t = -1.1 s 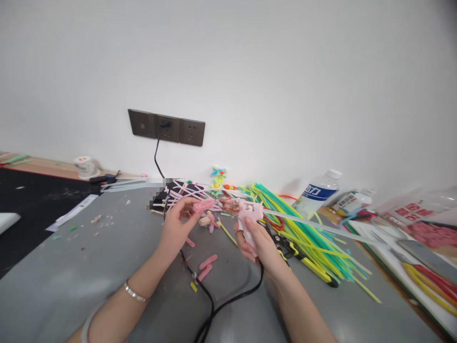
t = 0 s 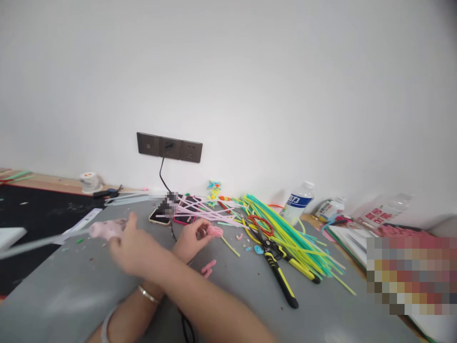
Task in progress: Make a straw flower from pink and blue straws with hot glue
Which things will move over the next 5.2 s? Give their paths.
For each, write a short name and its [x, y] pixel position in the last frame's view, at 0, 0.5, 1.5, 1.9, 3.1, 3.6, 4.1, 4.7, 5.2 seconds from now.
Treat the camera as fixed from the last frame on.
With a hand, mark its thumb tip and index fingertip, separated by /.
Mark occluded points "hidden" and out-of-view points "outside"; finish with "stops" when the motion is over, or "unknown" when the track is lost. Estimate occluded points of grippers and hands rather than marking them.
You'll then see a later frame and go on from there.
pink hot glue gun: [107, 230] [109, 249] [117, 249] stops
pink straw flower bundle: [214, 231] [212, 227] [200, 212] [202, 213] [210, 227] [211, 228] [211, 227] [212, 225] [213, 220]
short pink straw piece: hidden hidden [191, 248] [200, 237] [215, 227] hidden hidden hidden hidden
left hand: [214, 233]/[213, 229] [211, 230]/[211, 226] [200, 215]/[197, 211] [202, 217]/[200, 213] [211, 230]/[210, 225] [212, 229]/[212, 226] [212, 228]/[212, 227] [211, 227]/[211, 224] [211, 223]/[210, 217]
right hand: [109, 245]/[133, 215] [116, 263]/[126, 232] [193, 248]/[196, 249] [205, 239]/[205, 242] [219, 227]/[220, 230] [219, 226]/[221, 231] [218, 227]/[220, 232] [220, 223]/[223, 225] [222, 223]/[218, 222]

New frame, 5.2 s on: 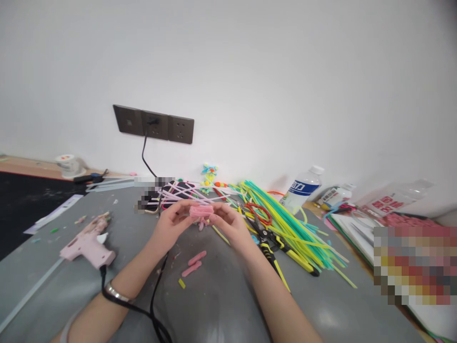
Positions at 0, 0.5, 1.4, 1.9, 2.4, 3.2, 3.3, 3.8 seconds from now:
pink hot glue gun: [86, 244] [86, 244] [82, 242] [82, 211] [187, 172] [227, 203] stops
pink straw flower bundle: [201, 211] [200, 208] [195, 204] [198, 209] [195, 209] [190, 208] stops
right hand: [210, 215]/[207, 213] [206, 218]/[207, 208] [95, 256]/[99, 233] [79, 227]/[82, 225] [187, 180]/[186, 198] [229, 210]/[222, 222] [228, 211]/[222, 223] [228, 211]/[230, 223]

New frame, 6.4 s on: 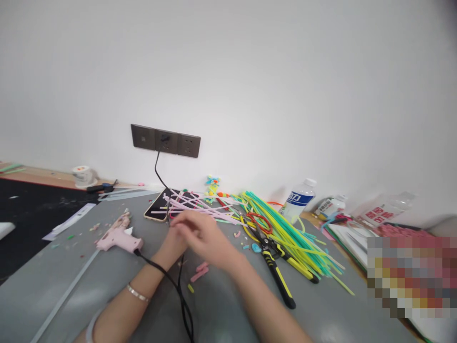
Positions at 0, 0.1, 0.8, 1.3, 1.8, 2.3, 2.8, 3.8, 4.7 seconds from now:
pink straw flower bundle: hidden hidden [205, 218] [209, 223] [213, 228] stops
short pink straw piece: [203, 266] [203, 266] [207, 246] [225, 220] [218, 225] hidden hidden hidden hidden
right hand: [177, 228]/[169, 231] [199, 224]/[193, 231] [213, 247]/[211, 249] [228, 222]/[228, 225] [223, 224]/[223, 228] [220, 227]/[221, 230] [226, 218]/[220, 217] [217, 228]/[214, 227] [218, 226]/[216, 229]

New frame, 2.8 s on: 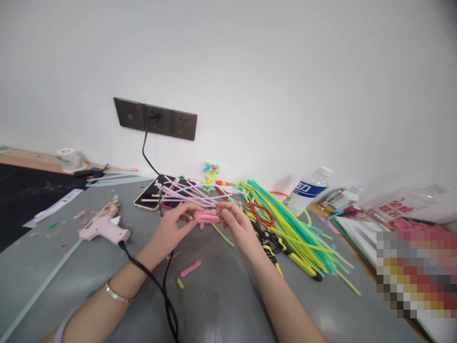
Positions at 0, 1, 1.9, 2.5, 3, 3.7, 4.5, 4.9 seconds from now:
right hand: [221, 210]/[216, 208] [210, 221]/[208, 219] [211, 219]/[210, 221] [210, 224]/[213, 216] [211, 218]/[209, 219] stops

